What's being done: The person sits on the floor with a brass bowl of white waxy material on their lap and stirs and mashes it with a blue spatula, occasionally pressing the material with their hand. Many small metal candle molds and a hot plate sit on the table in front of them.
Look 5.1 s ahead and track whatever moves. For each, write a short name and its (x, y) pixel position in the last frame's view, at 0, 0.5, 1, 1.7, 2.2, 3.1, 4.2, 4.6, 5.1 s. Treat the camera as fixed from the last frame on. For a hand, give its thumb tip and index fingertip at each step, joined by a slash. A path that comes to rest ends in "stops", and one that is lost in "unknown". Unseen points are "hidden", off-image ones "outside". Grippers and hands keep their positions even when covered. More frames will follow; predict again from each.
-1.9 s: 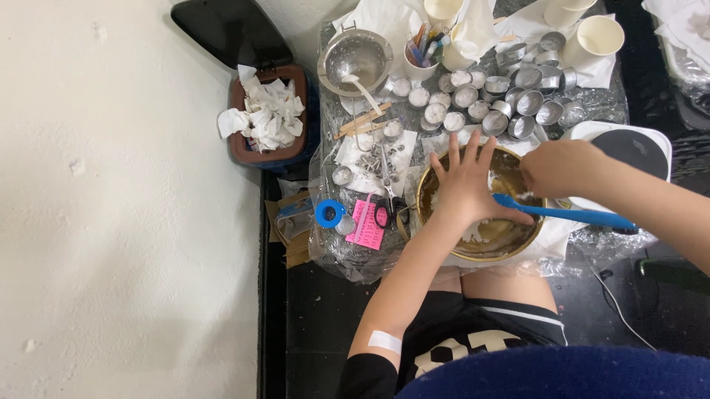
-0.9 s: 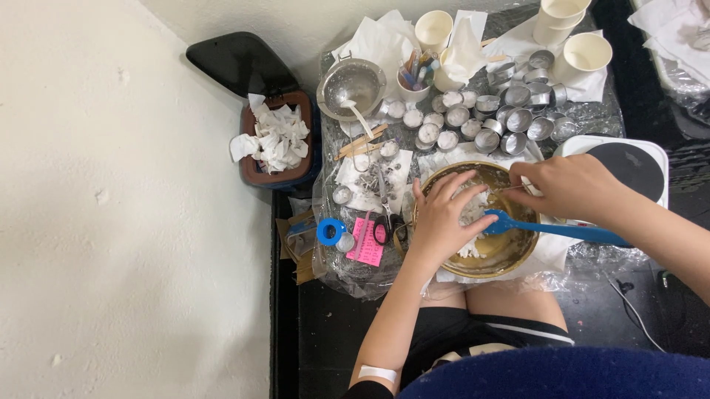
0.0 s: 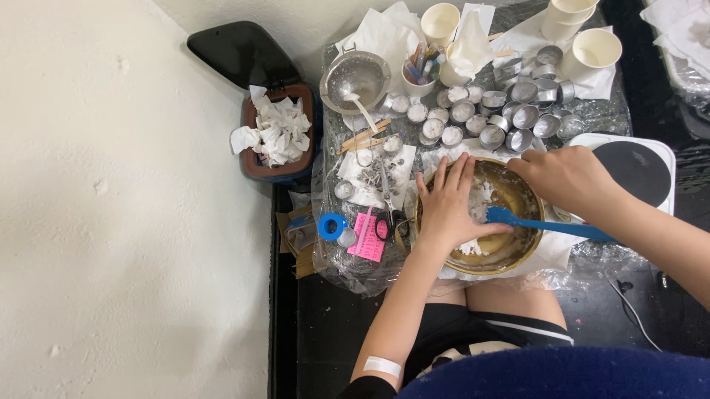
blue spatula: (551, 226) (551, 226) (551, 226) (551, 226) (561, 241) (528, 243) (483, 193) (497, 213) (466, 240)
white waxy material: (478, 207) (478, 207) (478, 207) (478, 207) (478, 207) (469, 222) (469, 232) (467, 232) (464, 237)
left hand: (508, 236)/(467, 157) (504, 225)/(474, 182) (498, 220)/(491, 210) (482, 221)/(479, 211) (383, 197)/(377, 195) (401, 219)/(400, 202) stops
right hand: (531, 176)/(515, 166) (521, 187)/(518, 182) (499, 216)/(505, 202) (501, 221)/(502, 206) (571, 255)/(572, 231) (530, 240)/(528, 238) (478, 148)/(483, 147) (482, 167)/(485, 166) (462, 229)/(460, 222)

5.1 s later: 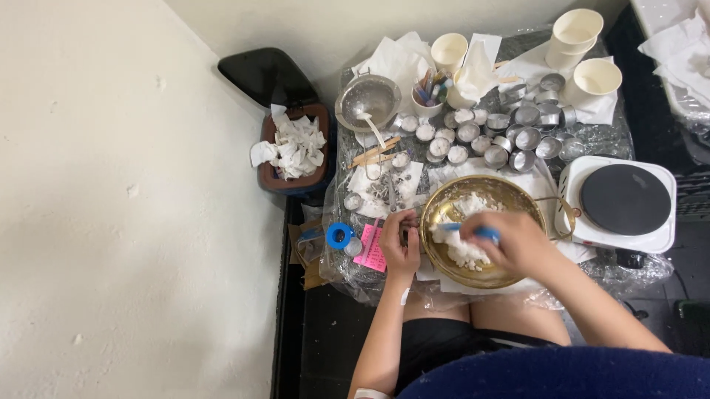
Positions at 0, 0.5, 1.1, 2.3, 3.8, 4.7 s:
blue spatula: (464, 228) (491, 249) (458, 234) (531, 227) (495, 224) (501, 243)
right hand: (469, 239)/(467, 232) (509, 264)/(510, 266) (470, 223)/(472, 238) (570, 211)/(553, 229) (508, 208)/(503, 222) (517, 227)/(519, 244)

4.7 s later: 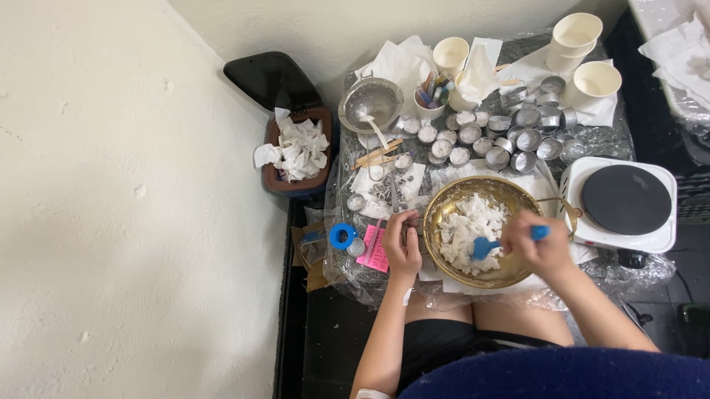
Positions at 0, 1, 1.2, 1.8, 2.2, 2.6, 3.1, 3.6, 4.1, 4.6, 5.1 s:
blue spatula: (501, 243) (532, 226) (497, 241) (523, 225) (549, 239) (537, 241) (561, 236) (506, 260) (493, 227) (559, 221) (488, 258)
right hand: (517, 227)/(519, 243) (573, 204)/(554, 227) (515, 223)/(516, 243) (552, 202)/(544, 228) (588, 217)/(574, 244) (578, 234)/(567, 244) (606, 210)/(589, 237) (532, 252)/(519, 263) (513, 215)/(511, 230) (593, 207)/(574, 223) (489, 296)/(492, 285)

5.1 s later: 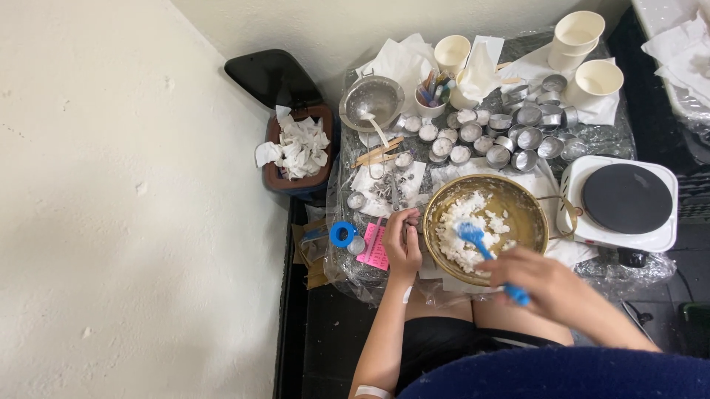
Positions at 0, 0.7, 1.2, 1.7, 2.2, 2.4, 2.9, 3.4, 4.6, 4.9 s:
blue spatula: (488, 257) (541, 204) (486, 191) (510, 220) (446, 207) (478, 254) (513, 246) (543, 228) (547, 277) (531, 259)
white waxy material: (466, 232) (469, 235) (469, 238) (469, 240) (472, 242) (467, 235) (478, 237) (480, 239) (473, 245) (469, 237)
left hand: (412, 222)/(415, 211) (412, 224)/(415, 212) (415, 224)/(414, 212) (413, 223)/(414, 212) (409, 225)/(414, 213) (410, 223)/(416, 212) (413, 222)/(418, 212) (415, 222)/(418, 211) (427, 230)/(423, 234) (424, 238)/(418, 242)
right hand: (489, 295)/(491, 284) (558, 192)/(548, 195) (504, 170)/(494, 176) (539, 217)/(526, 223) (441, 173)/(446, 201) (486, 256)/(495, 264) (567, 241)/(540, 258) (590, 234)/(569, 237) (594, 260)/(561, 283) (581, 243)/(550, 254)

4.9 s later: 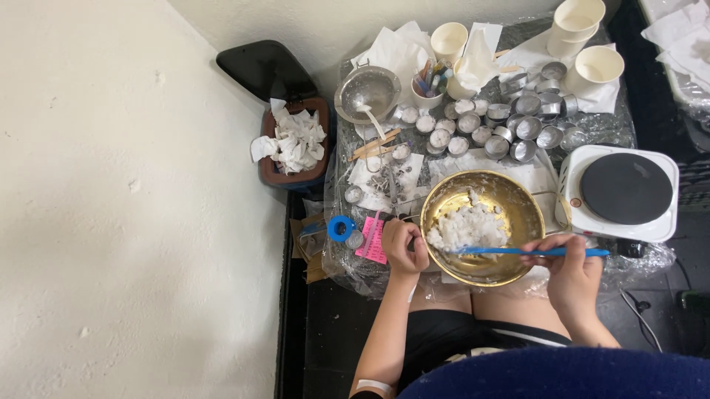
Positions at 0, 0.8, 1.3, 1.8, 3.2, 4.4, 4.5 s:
blue spatula: (530, 253) (467, 241) (477, 242) (526, 234) (486, 237) (498, 235) (510, 229)
left hand: (421, 233)/(416, 237) (408, 232)/(408, 232) stops
right hand: (581, 236)/(549, 248) (489, 235)/(481, 248) (497, 235)/(499, 252) (557, 226)/(544, 248) (490, 262)/(490, 249) (503, 254)/(501, 244) (537, 235)/(521, 234)

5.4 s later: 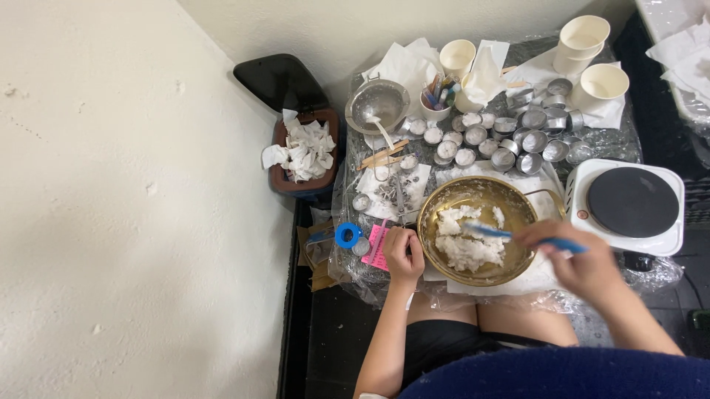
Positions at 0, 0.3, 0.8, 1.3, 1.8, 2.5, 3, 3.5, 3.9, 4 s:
blue spatula: (515, 236) (545, 216) (540, 265) (492, 256) (486, 264) (482, 216) (465, 221) (464, 223) (450, 218) (457, 217)
white waxy material: (468, 239) (470, 238) (460, 239) (456, 231) (455, 232) (463, 237) (464, 243) (466, 243) (468, 245) (472, 247)
left hand: (414, 234)/(414, 239) (414, 234)/(413, 238) (428, 240)/(425, 244) (412, 238)/(412, 244) (408, 230)/(399, 220) (406, 206)/(404, 208) (408, 203)/(407, 202) stops
right hand: (523, 249)/(518, 244) (549, 212)/(540, 212) (575, 254)/(560, 260) (519, 263)/(516, 262) (490, 298)/(496, 288) (497, 210)/(496, 225) (467, 210)/(472, 226) (464, 201)/(470, 224) (448, 194)/(454, 217) (445, 201)/(454, 219)

